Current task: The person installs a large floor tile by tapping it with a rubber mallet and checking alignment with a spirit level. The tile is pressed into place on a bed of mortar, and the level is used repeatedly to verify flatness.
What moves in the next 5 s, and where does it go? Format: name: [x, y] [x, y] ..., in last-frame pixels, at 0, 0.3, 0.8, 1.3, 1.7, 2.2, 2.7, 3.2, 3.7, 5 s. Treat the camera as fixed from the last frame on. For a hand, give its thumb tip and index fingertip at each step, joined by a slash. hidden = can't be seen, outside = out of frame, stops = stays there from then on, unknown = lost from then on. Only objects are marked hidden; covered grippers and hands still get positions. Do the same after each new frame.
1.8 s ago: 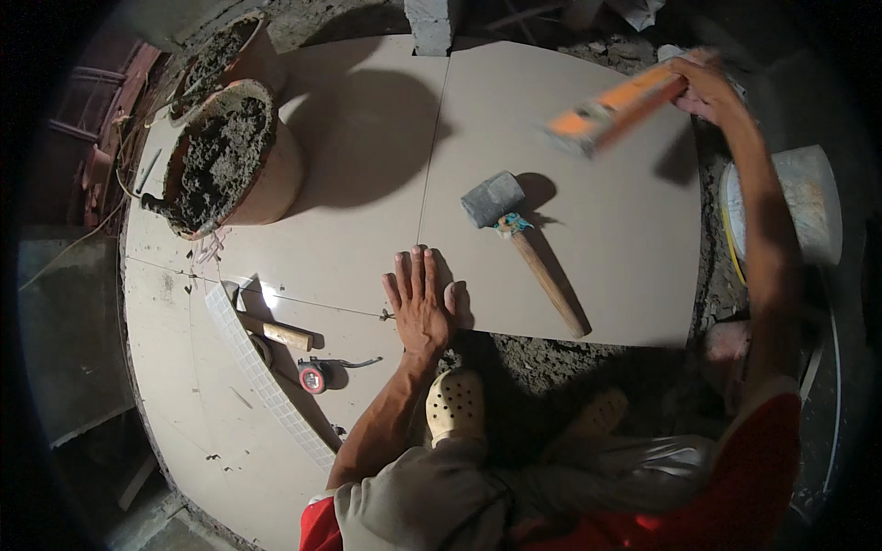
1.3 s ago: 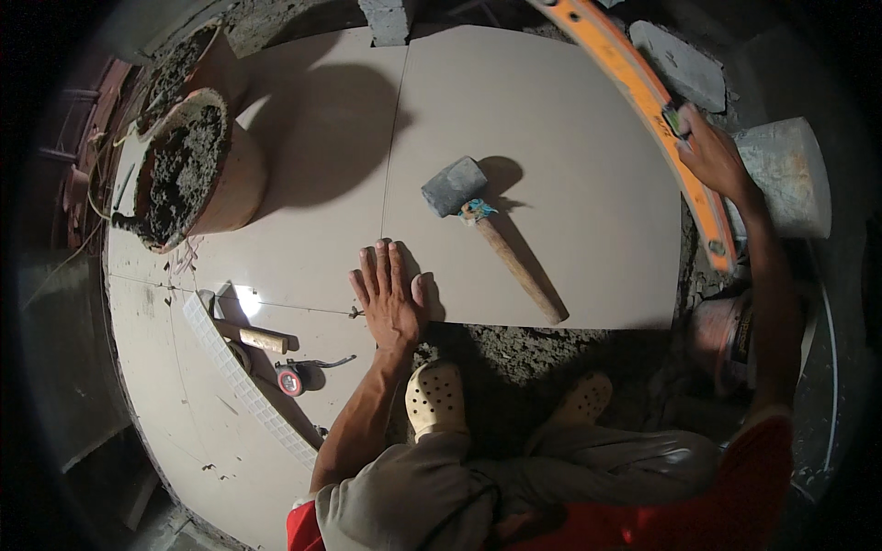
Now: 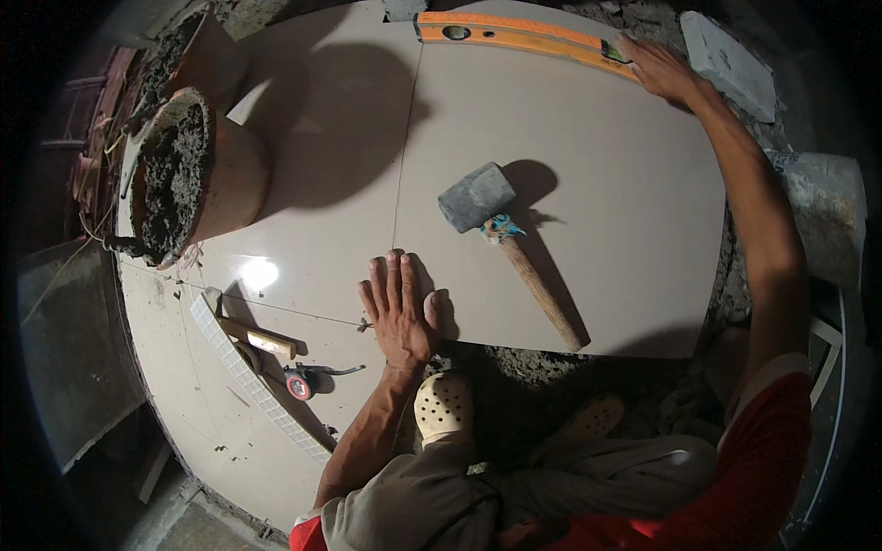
orange spirit level: [606, 54] [611, 59] [603, 57] [603, 57] [606, 58] [510, 39] [476, 35] [475, 34] [478, 35] [489, 26]
right hand: [635, 61]/[620, 36] [645, 65]/[640, 40] [689, 176]/[697, 164] [687, 168]/[697, 153] [647, 75]/[650, 49] [564, 45]/[564, 23] [537, 42]/[535, 15] [579, 53]/[592, 30] [592, 61]/[599, 25] [572, 37]/[573, 20]

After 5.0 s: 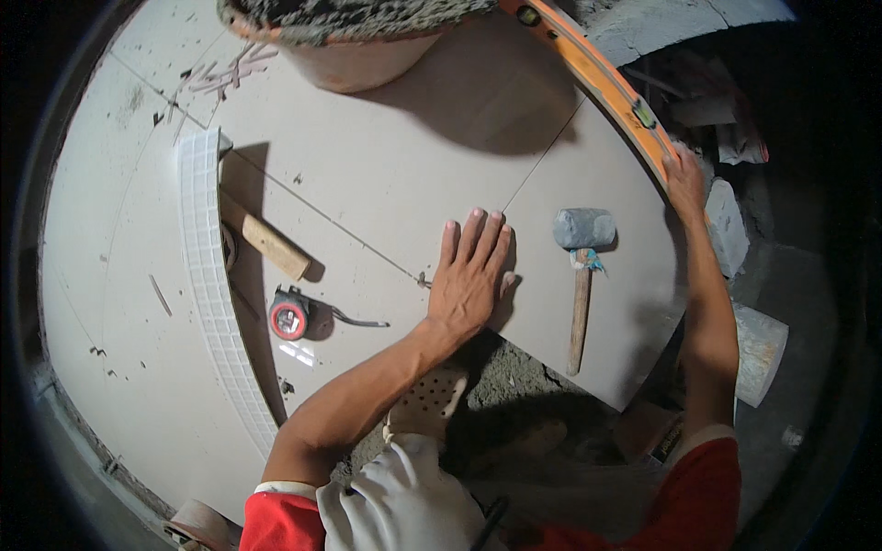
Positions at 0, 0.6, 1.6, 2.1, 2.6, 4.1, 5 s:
orange spirit level: [637, 116] [698, 235] [722, 248] [312, 305] [326, 305] [624, 121] [619, 110]
left hand: [512, 267]/[506, 220] [532, 54]/[543, 28] [606, 318]/[608, 339] unknown
right hand: [668, 160]/[672, 149] [729, 340]/[736, 331] [699, 339]/[702, 306] [467, 404]/[507, 371] [501, 402]/[547, 367] [654, 160]/[659, 150] [650, 156]/[660, 139]

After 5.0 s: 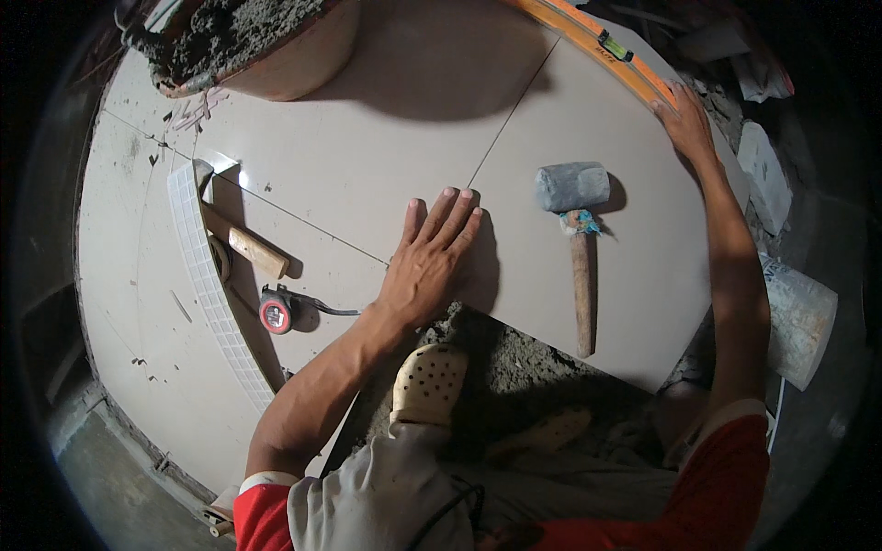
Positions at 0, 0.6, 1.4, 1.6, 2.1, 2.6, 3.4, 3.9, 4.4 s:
left hand: [447, 261]/[478, 208] [459, 258]/[482, 208] [477, 258]/[489, 214] [477, 255]/[487, 210] [470, 257]/[487, 210] [459, 266]/[475, 203] [447, 257]/[458, 187] [457, 261]/[469, 196] [461, 269]/[473, 204]
right hand: [658, 98]/[666, 77] [659, 101]/[672, 78] [686, 136]/[697, 120] [684, 128]/[692, 105] [681, 127]/[689, 104] [679, 368]/[683, 351] outside [664, 545]/[676, 536] [643, 216]/[634, 175]

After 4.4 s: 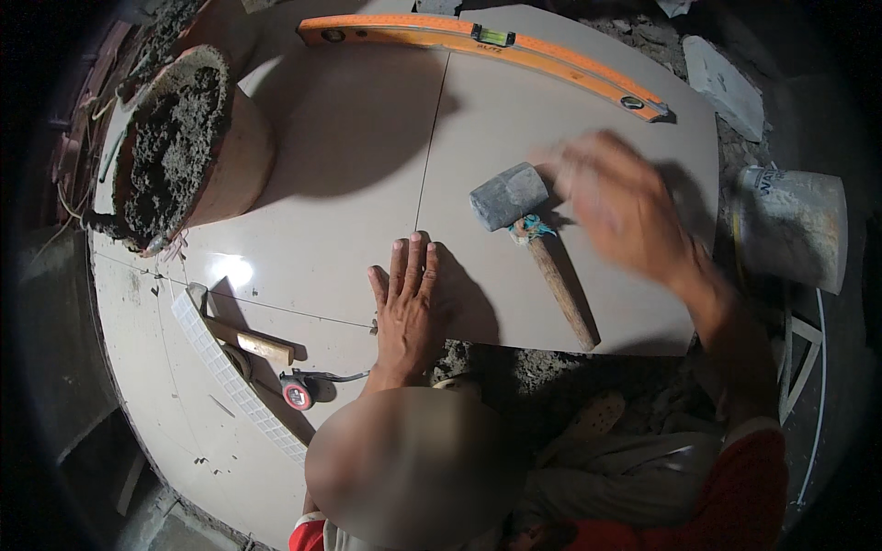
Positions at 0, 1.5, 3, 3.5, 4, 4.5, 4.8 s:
orange spirit level: [492, 41] [343, 120] [319, 136] stops
rubber mallet with wooden handle: [533, 238] [533, 238] [728, 257] [703, 242] [738, 219] [741, 216] [781, 217]
left hand: [445, 305]/[432, 245] [385, 205]/[347, 197] [450, 246]/[480, 178] [605, 292]/[639, 211] [606, 294]/[638, 212] [608, 297]/[641, 213] [613, 296]/[642, 214]
right hand: [580, 203]/[549, 170] [411, 293]/[416, 255] [696, 302]/[689, 290] [678, 285]/[683, 272] [705, 275]/[701, 272] [710, 274]/[707, 269] [726, 260]/[723, 248]

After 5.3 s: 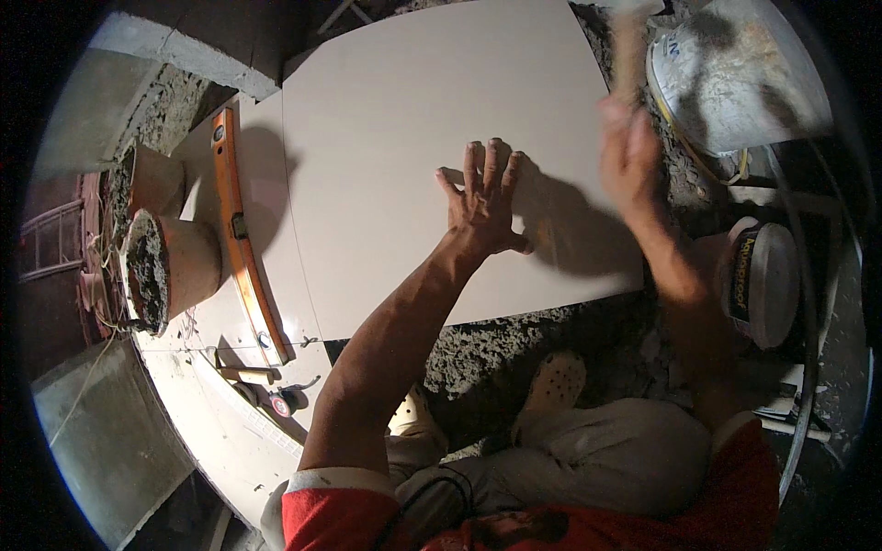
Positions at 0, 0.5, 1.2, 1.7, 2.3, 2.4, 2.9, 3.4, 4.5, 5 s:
rubber mallet with wooden handle: [628, 34] [708, 130] [652, 159] [674, 192] [766, 244] [659, 255] [627, 254] [602, 215] [575, 52] [607, 62]
right hand: [608, 116]/[602, 107] [660, 208]/[653, 195] [647, 268]/[652, 253] [662, 295]/[670, 288] [665, 315]/[672, 304] [646, 320]/[654, 310] [632, 309]/[638, 300] [613, 282]/[609, 285] [608, 172]/[604, 172] [618, 190]/[610, 184]

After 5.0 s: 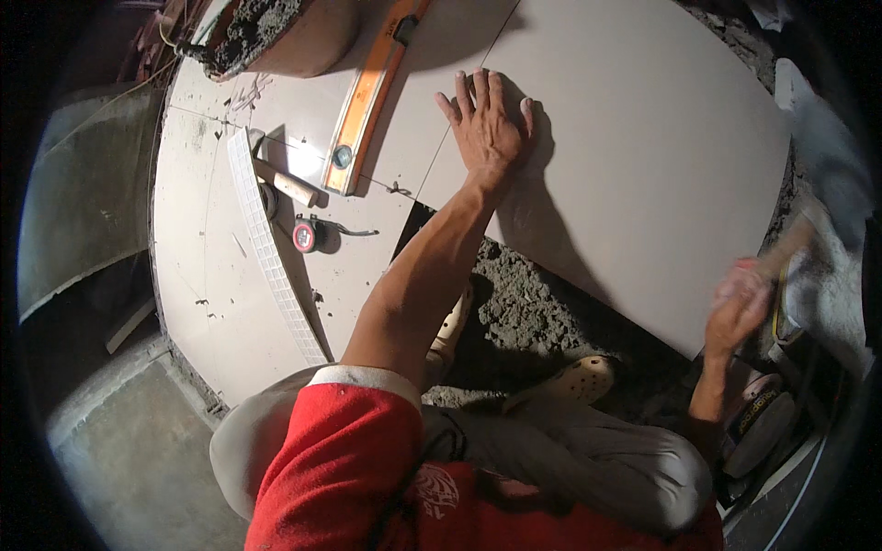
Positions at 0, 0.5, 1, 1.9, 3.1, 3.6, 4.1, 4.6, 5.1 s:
rubber mallet with wooden handle: [810, 214] [841, 259] [828, 140] [720, 146] [666, 243] [722, 256] [761, 295] [764, 357] [684, 286]
left hand: [526, 104]/[490, 73] [524, 105]/[488, 75] [527, 110]/[488, 73] [522, 129]/[478, 97] [515, 131]/[476, 98] [508, 125]/[468, 95] [508, 127]/[469, 96] [513, 126]/[472, 96] [527, 128]/[488, 88]
right hand: [744, 285]/[736, 274] [758, 271]/[750, 264] [762, 200]/[749, 192] [702, 245]/[693, 242] [677, 310]/[686, 293] [697, 341]/[704, 328] [704, 361]/[715, 352] [695, 356]/[706, 348] [657, 361]/[670, 350]

